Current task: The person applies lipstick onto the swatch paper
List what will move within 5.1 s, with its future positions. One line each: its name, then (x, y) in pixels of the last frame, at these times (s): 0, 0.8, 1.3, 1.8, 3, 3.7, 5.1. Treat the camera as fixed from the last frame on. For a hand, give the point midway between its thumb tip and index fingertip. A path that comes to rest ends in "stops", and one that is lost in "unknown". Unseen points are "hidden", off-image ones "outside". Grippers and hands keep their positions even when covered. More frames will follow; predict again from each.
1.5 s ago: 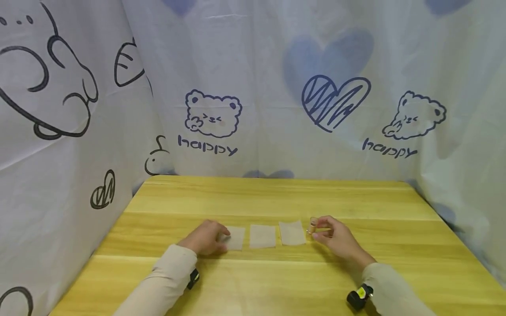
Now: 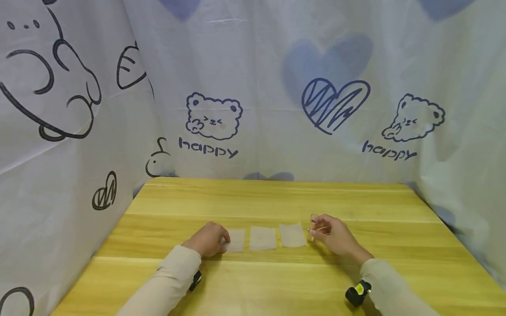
red lipstick in metallic tube: (312, 232) (315, 227) (305, 228) (298, 235) (281, 239) stops
clear lipstick cap: (313, 220) (308, 218) (297, 222) (286, 232) (269, 239) stops
left hand: (228, 243) (243, 230) (254, 229) (266, 229) (272, 239) (270, 240) (269, 242)
right hand: (306, 224) (302, 220) (296, 224) (288, 229) (275, 233) (274, 238) (279, 240)

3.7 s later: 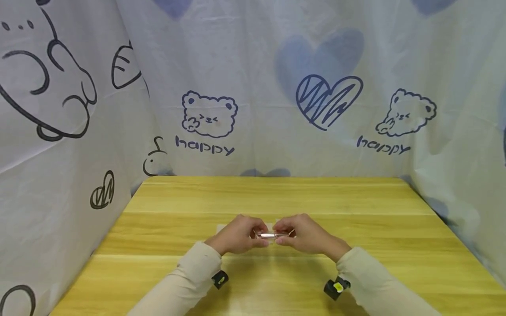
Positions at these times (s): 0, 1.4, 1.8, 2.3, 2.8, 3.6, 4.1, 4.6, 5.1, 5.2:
red lipstick in metallic tube: (276, 235) (279, 236) (286, 233) (291, 228) (293, 230) (295, 233) (294, 233) (293, 231) (286, 228) (284, 227)
clear lipstick cap: (263, 235) (264, 237) (261, 234) (259, 233) (255, 239) (247, 259) (247, 262) stops
left hand: (266, 235) (265, 237) (261, 233) (259, 232) (255, 239) (248, 256) (247, 260) (249, 257) (262, 229) (266, 225)
right hand: (270, 233) (275, 235) (283, 230) (286, 226) (288, 227) (289, 231) (289, 231) (287, 230) (282, 227) (281, 227)

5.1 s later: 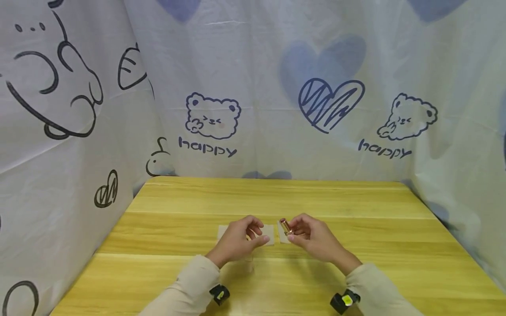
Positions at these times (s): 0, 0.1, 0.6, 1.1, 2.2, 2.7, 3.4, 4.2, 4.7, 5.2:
red lipstick in metallic tube: (288, 229) (285, 228) (281, 229) (279, 229) (277, 226) (277, 224) (280, 220) (270, 218) (265, 216) (252, 222)
left hand: (264, 229) (267, 226) (272, 217) (269, 216) (272, 214) (273, 212) (262, 216) (226, 234) stops
right hand: (284, 228) (283, 228) (277, 229) (275, 228) (277, 221) (280, 221) (280, 219) (273, 216) (267, 214) (255, 218)

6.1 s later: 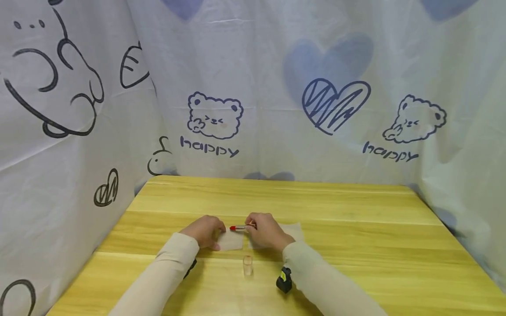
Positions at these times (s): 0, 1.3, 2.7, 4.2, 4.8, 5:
red lipstick in metallic tube: (244, 228) (242, 231) (239, 241) (267, 232) (274, 229) (275, 227)
left hand: (224, 237) (224, 236) (223, 237) (223, 237) (235, 224) (244, 227)
right hand: (244, 222) (242, 225) (243, 235) (269, 226) (276, 221) (276, 222)

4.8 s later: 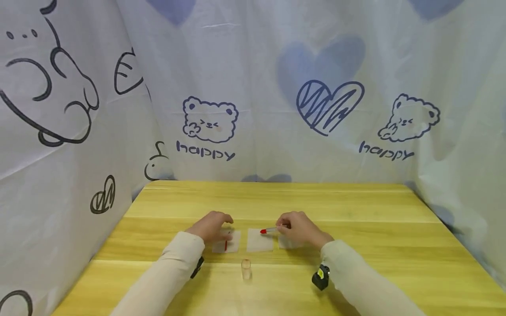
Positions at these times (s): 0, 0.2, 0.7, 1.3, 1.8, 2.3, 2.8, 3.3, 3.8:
red lipstick in metallic tube: (272, 231) (272, 229) (270, 228) (271, 230) (270, 231) (269, 235) (269, 240) (271, 245) (270, 244)
left hand: (233, 227) (242, 230) (252, 236) stops
right hand: (274, 223) (274, 224) (272, 223) (272, 225) (271, 226) (271, 230) (272, 234) stops

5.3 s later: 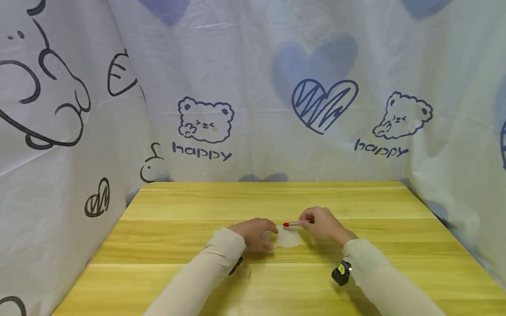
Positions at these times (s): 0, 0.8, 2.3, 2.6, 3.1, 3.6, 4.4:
red lipstick in metallic tube: (295, 224) (294, 226) (297, 241) (298, 239) (301, 231) (297, 239) (281, 283)
left hand: (274, 236) (273, 242) (273, 243) (273, 243) (271, 230) (271, 249) (271, 273)
right hand: (295, 219) (294, 221) (298, 232) (300, 231) (304, 225) (299, 233) (284, 271)

